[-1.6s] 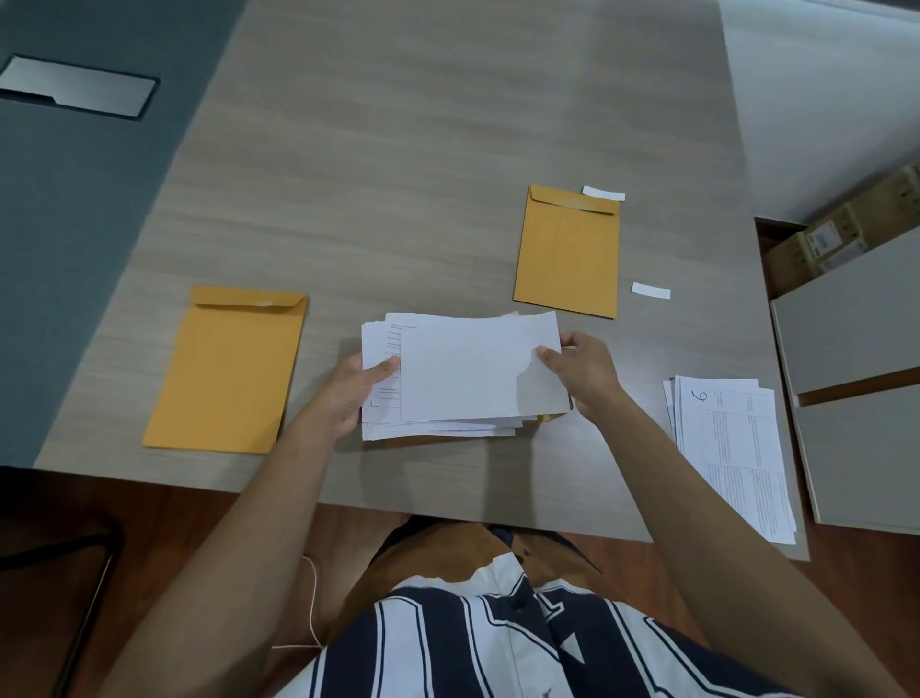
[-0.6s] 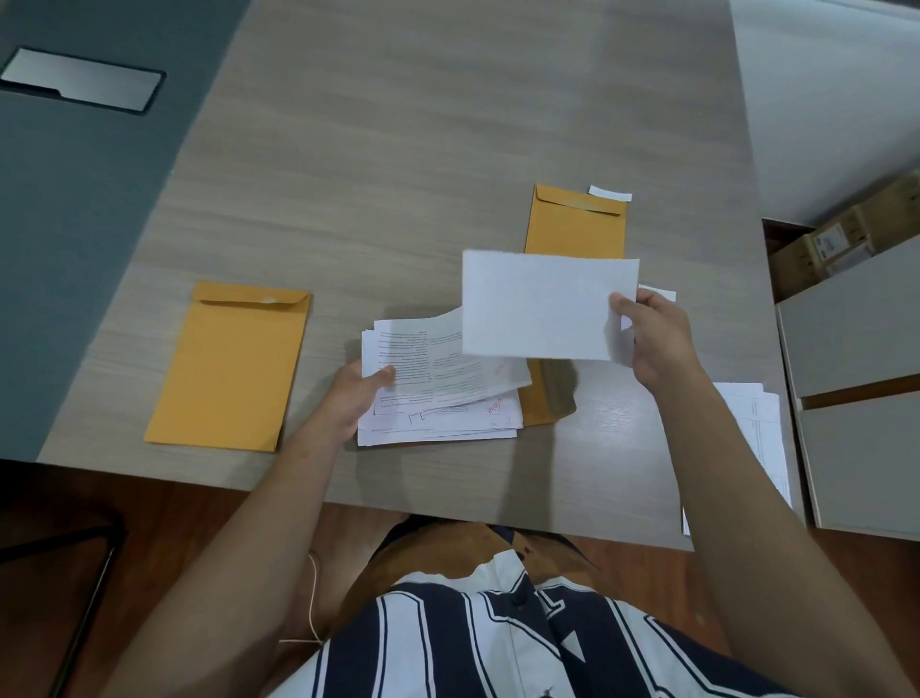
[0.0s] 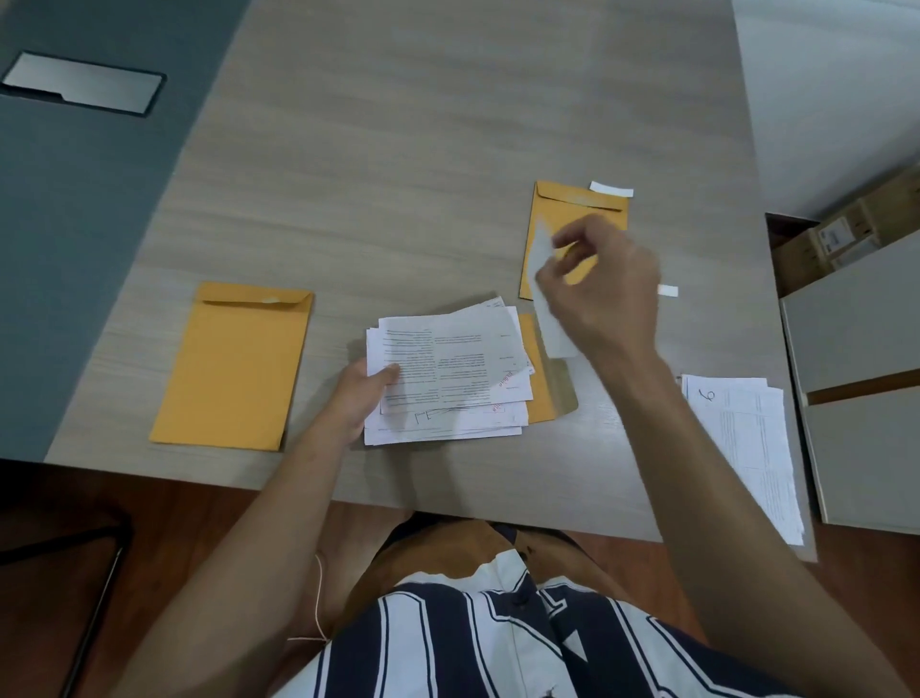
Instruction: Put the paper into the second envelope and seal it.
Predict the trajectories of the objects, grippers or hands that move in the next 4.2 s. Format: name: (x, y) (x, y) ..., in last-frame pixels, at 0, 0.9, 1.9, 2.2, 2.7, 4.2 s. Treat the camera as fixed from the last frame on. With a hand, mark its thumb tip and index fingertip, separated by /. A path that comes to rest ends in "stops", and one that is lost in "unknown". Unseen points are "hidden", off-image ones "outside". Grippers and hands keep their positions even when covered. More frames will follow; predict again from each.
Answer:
bunch of printed white papers: (447, 377) (439, 357) (444, 369) (447, 372) (450, 381) (614, 350)
single white paper sheet: (546, 295) (442, 347) hidden hidden hidden hidden
yellow envelope: (540, 389) (540, 389) (540, 389) (540, 389) (540, 389) (475, 389)
left hand: (399, 366)/(404, 359) (406, 350)/(406, 333) (395, 379)/(391, 355) (408, 384)/(401, 360) (405, 400)/(397, 371) (539, 384)/(476, 343)
right hand: (555, 262)/(554, 245) (490, 333)/(537, 303) (487, 392)/(500, 363) (482, 400)/(496, 378) (476, 404)/(497, 386) (640, 369)/(656, 357)

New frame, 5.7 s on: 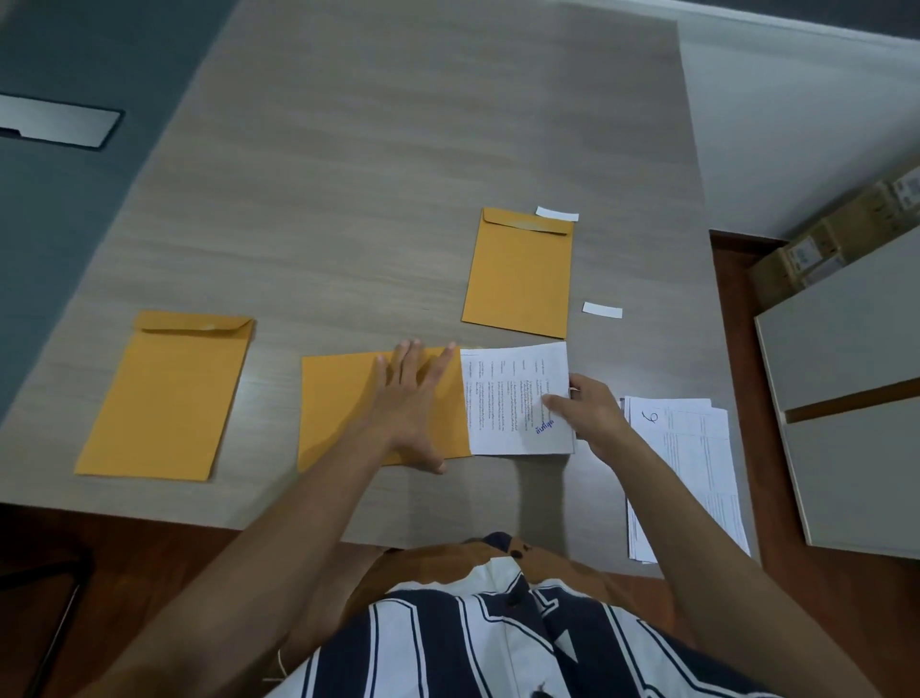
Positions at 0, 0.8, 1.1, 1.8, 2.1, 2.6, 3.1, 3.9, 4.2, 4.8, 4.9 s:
bunch of printed white papers: (496, 400) (503, 409) (516, 396) hidden hidden hidden hidden hidden hidden hidden hidden
yellow envelope: (385, 407) (393, 414) (419, 409) (438, 412) (431, 416) (441, 436) (452, 447) (440, 450) stops
left hand: (450, 466)/(448, 341) (459, 471)/(469, 350) (487, 472)/(490, 344) (506, 472)/(514, 341) (500, 470)/(489, 349) (473, 407)/(467, 364) (470, 414)/(454, 352) (448, 399)/(456, 360) (450, 399)/(456, 361) (463, 398)/(457, 358) (488, 419)/(482, 379)
right hand: (545, 398)/(544, 383) (530, 405)/(531, 390) (508, 400)/(512, 386) (512, 398)/(504, 398) (539, 388)/(530, 389) (508, 402)/(537, 381) (502, 410)/(505, 390) (468, 417)/(477, 382) (479, 424)/(483, 390) (516, 450)/(512, 414) (517, 450)/(513, 413)

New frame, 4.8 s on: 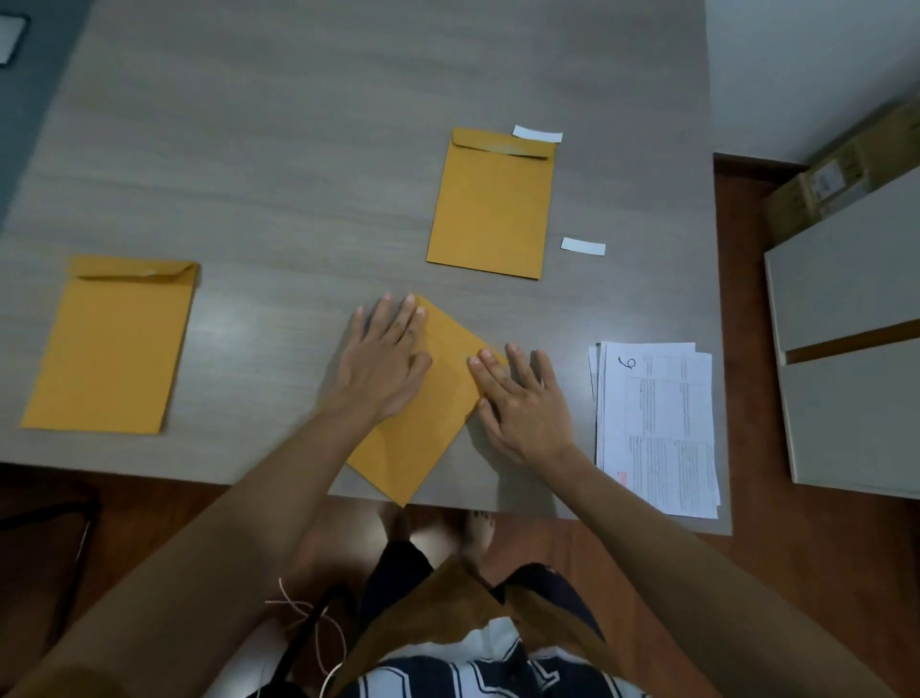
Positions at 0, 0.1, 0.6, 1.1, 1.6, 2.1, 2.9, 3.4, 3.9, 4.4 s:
yellow envelope: (410, 399) (403, 399) (403, 399) (408, 400) (405, 401) (412, 401) (412, 414) (397, 389) (462, 294) (497, 199)
left hand: (424, 345)/(419, 303) (449, 368)/(445, 325) (443, 359)/(444, 319) (407, 337)/(410, 297) (407, 344)/(408, 298) (402, 347)/(407, 301) (424, 331)/(427, 297) (398, 310)/(397, 297) (430, 211)/(428, 196) (463, 134)/(457, 113)
right hand: (481, 399)/(479, 361) (482, 399)/(480, 360) (484, 398)/(481, 360) (485, 394)/(481, 358) (441, 358)/(436, 329) (493, 391)/(486, 364) (489, 361)/(500, 342) (465, 348)/(484, 336) (521, 234)/(546, 225) (547, 147)/(563, 136)

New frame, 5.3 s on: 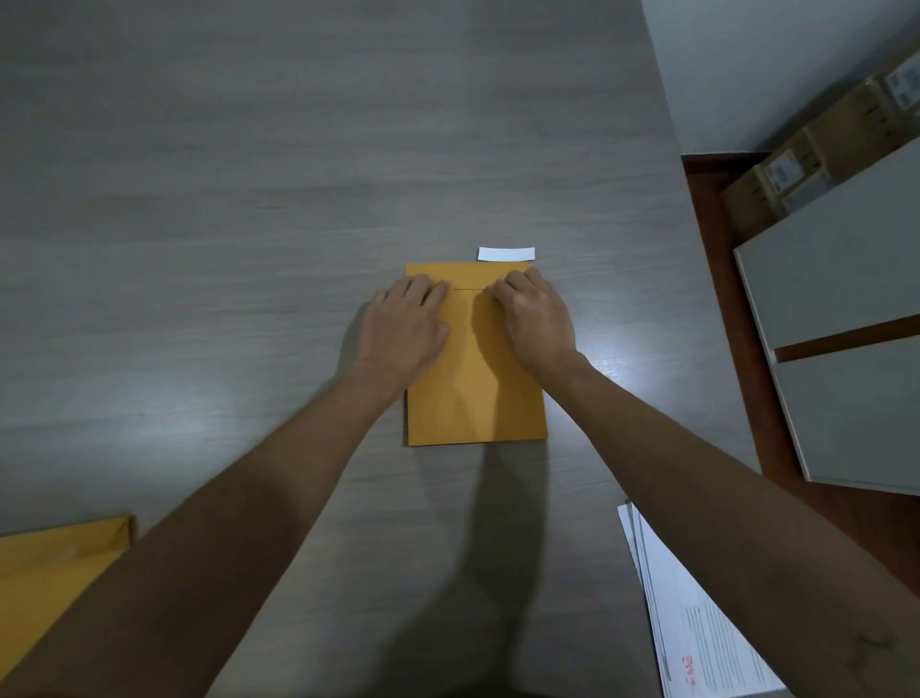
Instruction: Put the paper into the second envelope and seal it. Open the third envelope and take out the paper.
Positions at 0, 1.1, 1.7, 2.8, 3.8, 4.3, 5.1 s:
yellow envelope: (43, 576) (43, 576) (99, 588) (313, 577) (403, 594) (404, 620) (404, 620)
bunch of printed papers marked 6: (697, 619) (697, 619) (697, 619) (697, 619) (759, 659) (731, 619) (747, 623)
left hand: (435, 321)/(439, 287) (390, 362)/(386, 328) (76, 641)/(18, 625) (285, 654)/(243, 588) (596, 612)/(587, 588) (701, 609)/(666, 583) (729, 592)/(705, 584)
right hand: (516, 303)/(502, 300) (447, 350)/(450, 314) (165, 575)/(163, 522) (343, 516)/(354, 508) (663, 556)/(669, 541) (733, 597)/(782, 563) (729, 594)/(776, 559)

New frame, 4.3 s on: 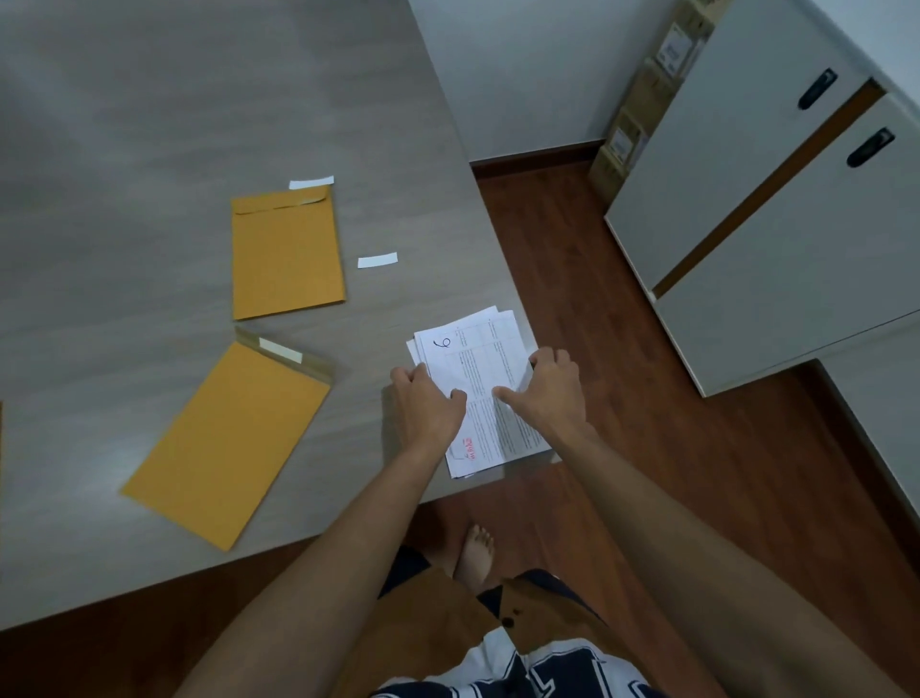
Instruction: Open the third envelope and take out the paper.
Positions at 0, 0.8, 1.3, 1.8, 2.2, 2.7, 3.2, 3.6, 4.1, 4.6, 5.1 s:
bunch of printed papers marked 6: (480, 391) (494, 390) (493, 386) (492, 372) (505, 376) (519, 362) (445, 363) (288, 352) (157, 328) (161, 392) (261, 330)
left hand: (456, 388)/(435, 380) (465, 363)/(458, 370) (454, 359)/(454, 353) (440, 355)/(450, 349) (432, 348)/(445, 361) (442, 345)/(435, 357) (414, 328)/(418, 336) (299, 342)/(291, 329) (156, 346)/(143, 330) (180, 425)/(172, 392) (223, 388)/(215, 344)
right hand: (494, 386)/(533, 358) (494, 387)/(531, 358) (493, 373)/(527, 348) (516, 345)/(523, 338) (519, 350)/(528, 340) (534, 343)/(539, 332) (460, 336)/(462, 322) (361, 354)/(375, 347) (272, 330)/(282, 311) (253, 404)/(266, 379) (335, 339)/(351, 321)

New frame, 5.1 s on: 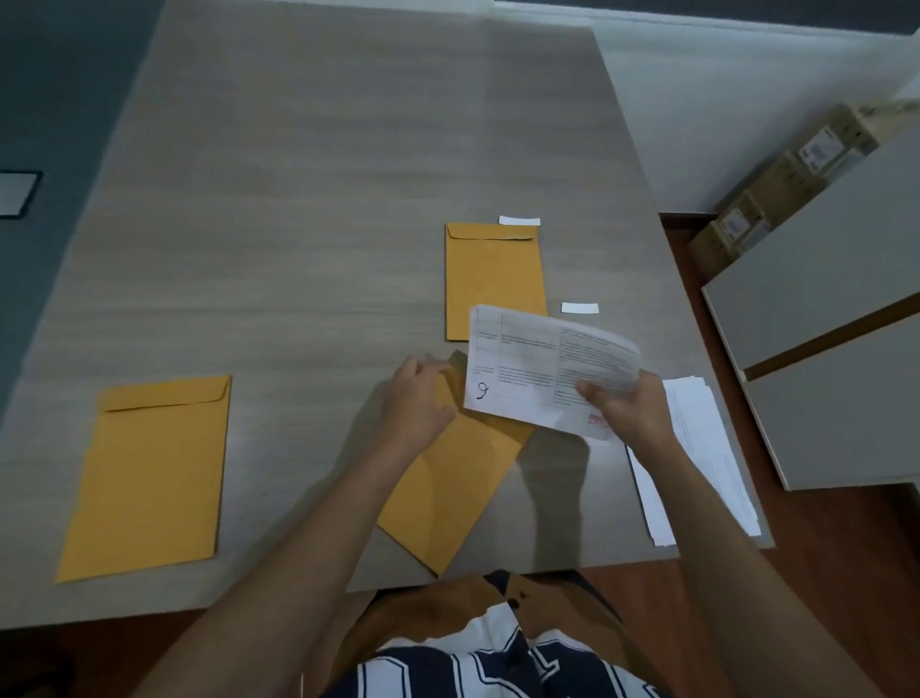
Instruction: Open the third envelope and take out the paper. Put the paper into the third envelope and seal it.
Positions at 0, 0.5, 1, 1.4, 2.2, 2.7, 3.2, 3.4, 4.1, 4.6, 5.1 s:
yellow envelope: (451, 468) (450, 468) (437, 470) (435, 467) (444, 443) (450, 434) (466, 425) (469, 423) (457, 426) stops
bunch of printed papers marked 6: (549, 371) (561, 354) (550, 373) (540, 378) (537, 394) (544, 396) (544, 397) (543, 396) (531, 400) (522, 389) hidden
left hand: (453, 408)/(448, 364) (472, 430)/(466, 370) (468, 437)/(470, 377) (465, 435)/(471, 373) (521, 472)/(492, 358) (529, 468)/(511, 350) (545, 464)/(533, 343) (546, 463)/(532, 340) (521, 467)/(503, 341) (522, 462)/(514, 338) (513, 462)/(502, 347)
right hand: (580, 386)/(591, 371) (593, 364)/(602, 346) (583, 375)/(573, 355) (559, 386)/(550, 369) (553, 390)/(545, 377) (554, 379)/(544, 372) (539, 388)/(539, 387) (537, 388)/(537, 390) (530, 397)/(526, 399) (529, 395)/(519, 390) (527, 384)/(524, 385)

